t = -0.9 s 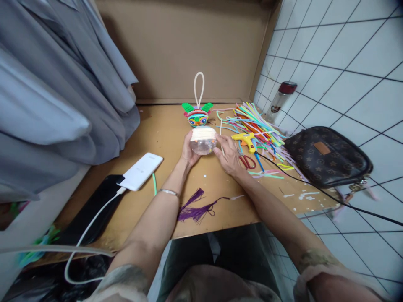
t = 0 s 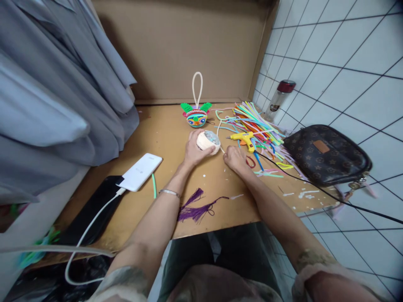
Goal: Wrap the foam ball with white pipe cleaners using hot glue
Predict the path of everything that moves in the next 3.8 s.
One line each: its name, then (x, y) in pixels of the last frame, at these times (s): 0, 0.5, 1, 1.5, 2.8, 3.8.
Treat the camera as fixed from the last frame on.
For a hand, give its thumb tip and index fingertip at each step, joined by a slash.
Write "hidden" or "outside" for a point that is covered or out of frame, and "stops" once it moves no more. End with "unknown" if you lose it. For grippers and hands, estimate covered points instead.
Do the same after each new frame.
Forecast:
ball wrapped in white pipe cleaners: (208, 142) (207, 140) (201, 138) (209, 142) (214, 145) (215, 145)
white pipe cleaner: (221, 148) (188, 174) (217, 147) (217, 156) stops
yellow hot glue gun: (244, 138) (244, 138) (244, 138) (243, 137) (237, 129) (237, 129)
left hand: (213, 148)/(205, 132) (214, 147)/(204, 132) (206, 139)/(194, 129) (214, 147)/(205, 132) (218, 154)/(212, 133) (218, 154)/(212, 133)
right hand: (226, 154)/(226, 155) (219, 145)/(215, 147) (226, 149)/(226, 151) (239, 143)/(249, 140) (237, 138)/(243, 131) (237, 138)/(241, 133)

